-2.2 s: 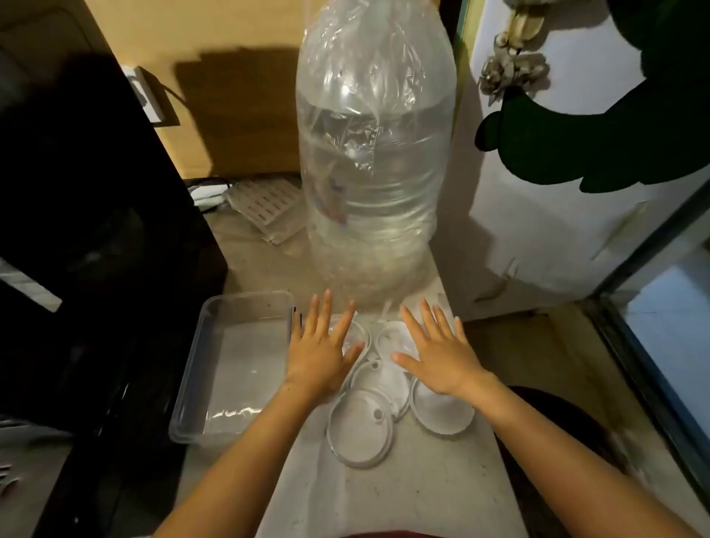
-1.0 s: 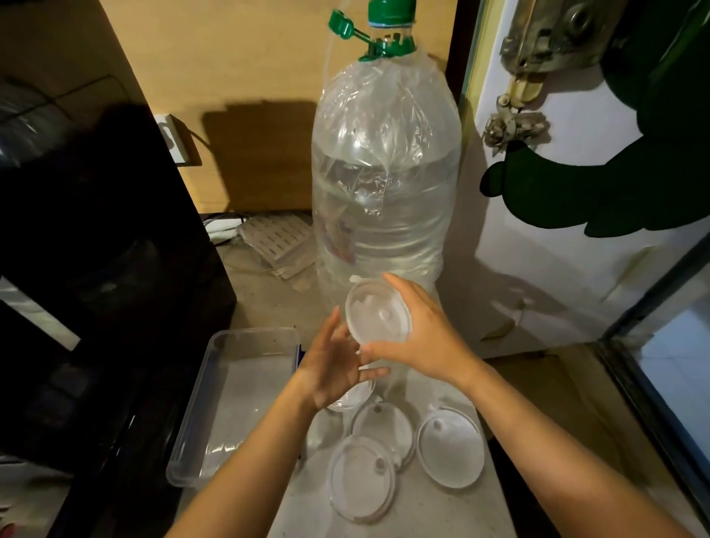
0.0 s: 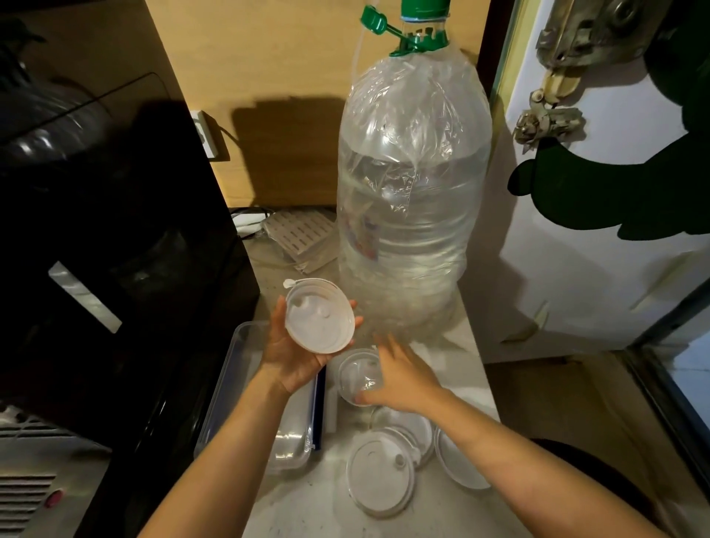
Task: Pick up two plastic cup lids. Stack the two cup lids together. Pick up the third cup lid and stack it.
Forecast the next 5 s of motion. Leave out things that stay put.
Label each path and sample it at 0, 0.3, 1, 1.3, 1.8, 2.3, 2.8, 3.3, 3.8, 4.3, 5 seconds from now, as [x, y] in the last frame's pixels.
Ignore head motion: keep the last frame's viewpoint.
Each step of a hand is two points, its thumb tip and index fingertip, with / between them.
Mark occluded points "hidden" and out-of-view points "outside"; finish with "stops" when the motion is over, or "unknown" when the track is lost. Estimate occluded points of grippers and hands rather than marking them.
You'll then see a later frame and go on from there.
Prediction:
white plastic cup lid: [319, 316] [324, 322] [320, 328] [339, 322] hidden hidden hidden hidden hidden hidden hidden
white plastic cup lid: [361, 376] [355, 377] [392, 291] [365, 300] [353, 308] [356, 329] [354, 339] [393, 366] [397, 375] [391, 374] hidden
white plastic cup lid: [461, 458] [461, 458] [461, 458] [461, 458] [461, 458] [461, 458] [461, 458] [468, 451] [475, 432] [451, 382] [403, 389]
left hand: [290, 305]/[347, 295] [296, 311]/[352, 300] [294, 299]/[342, 310] [327, 280]/[373, 291] [326, 283]/[379, 288] [350, 303]/[380, 299] [337, 327]/[375, 321] [382, 349]/[412, 346] [384, 358]/[414, 354] [381, 352]/[424, 347] [376, 360]/[411, 343]
right hand: [353, 395]/[373, 330] [354, 402]/[361, 344] [380, 334]/[398, 251] [365, 359]/[351, 250] [364, 365]/[331, 266] [372, 377]/[330, 285] [423, 400]/[425, 312] [444, 479]/[461, 393] [453, 455]/[472, 372] [408, 408]/[427, 302] [384, 409]/[386, 308]

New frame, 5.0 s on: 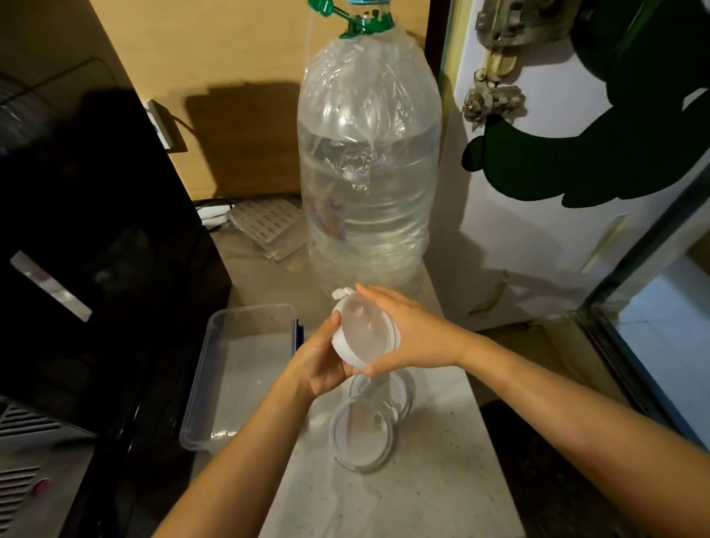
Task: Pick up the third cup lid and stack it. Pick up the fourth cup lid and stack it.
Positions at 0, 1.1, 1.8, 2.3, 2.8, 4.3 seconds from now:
white plastic cup lid: [366, 329] [325, 345] [302, 384] [313, 364] [328, 354] hidden
white plastic cup lid: [362, 434] [362, 434] [358, 432] [384, 355] [366, 350] [310, 359]
left hand: [346, 322]/[379, 309] [308, 339]/[339, 319] [290, 377]/[318, 348] [313, 364]/[322, 330] [348, 358]/[356, 322] [299, 369]/[320, 335]
right hand: [359, 370]/[354, 280] [379, 407]/[360, 316] [375, 462]/[335, 397] [398, 395]/[365, 321] [375, 386]/[332, 298] [346, 355]/[360, 299]

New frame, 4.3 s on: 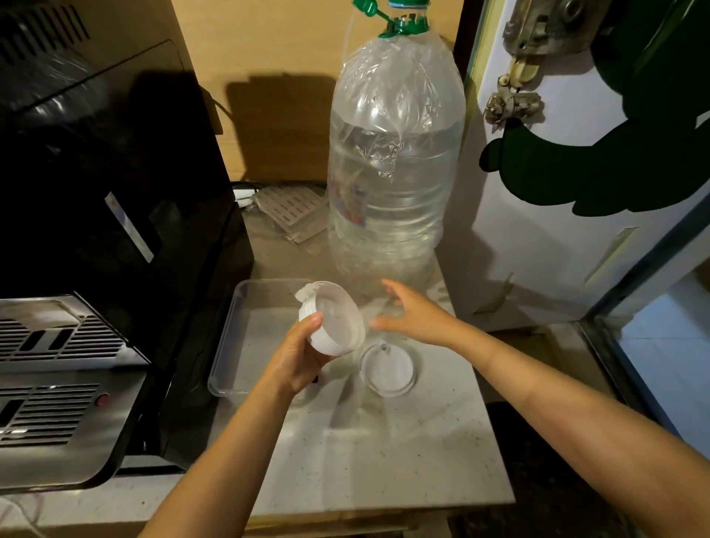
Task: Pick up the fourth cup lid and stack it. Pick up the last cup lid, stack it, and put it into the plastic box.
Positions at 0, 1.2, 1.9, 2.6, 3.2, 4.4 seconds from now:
white plastic cup lid: [388, 368] [382, 371] [393, 296] [350, 285] [352, 290] [262, 309]
left hand: [328, 320]/[341, 303] [321, 336]/[334, 316] [332, 315]/[338, 299] [356, 292]/[367, 281] [357, 304]/[364, 296] [257, 309]/[253, 303]
right hand: [364, 321]/[379, 276] [364, 387]/[390, 344] [389, 297]/[399, 269] [346, 302]/[339, 266] [335, 338]/[327, 286] [280, 293]/[271, 290]

